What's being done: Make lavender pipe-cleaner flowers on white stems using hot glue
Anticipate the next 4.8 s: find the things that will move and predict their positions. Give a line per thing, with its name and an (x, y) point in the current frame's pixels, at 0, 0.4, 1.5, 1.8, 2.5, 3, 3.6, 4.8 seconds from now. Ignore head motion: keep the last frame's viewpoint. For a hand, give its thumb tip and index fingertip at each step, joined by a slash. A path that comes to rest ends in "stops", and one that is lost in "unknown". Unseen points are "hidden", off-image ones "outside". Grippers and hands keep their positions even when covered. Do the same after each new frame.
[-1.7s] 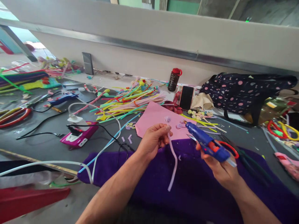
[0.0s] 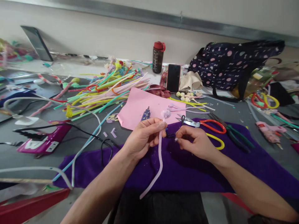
white pipe-cleaner stem with lavender flower: (160, 158) (164, 162) (173, 167) (172, 168) (171, 168) (164, 172) (154, 175) (144, 173)
small lavender pipe-cleaner piece: (176, 139) (182, 132) (176, 132) (177, 135) (177, 134) (182, 131) hidden hidden
left hand: (166, 124)/(164, 128) (172, 129)/(168, 135) (176, 132)/(173, 139) (176, 134)/(173, 141) (176, 134)/(173, 141) (175, 134)/(174, 140) (177, 141)/(175, 146) (177, 144)/(175, 148)
right hand: (178, 140)/(179, 141) (181, 134)/(180, 132) (183, 125)/(179, 130) (178, 135)/(178, 134) (179, 135)/(178, 137) (186, 132)/(184, 135) (188, 133)/(186, 136) (185, 137)/(183, 141)

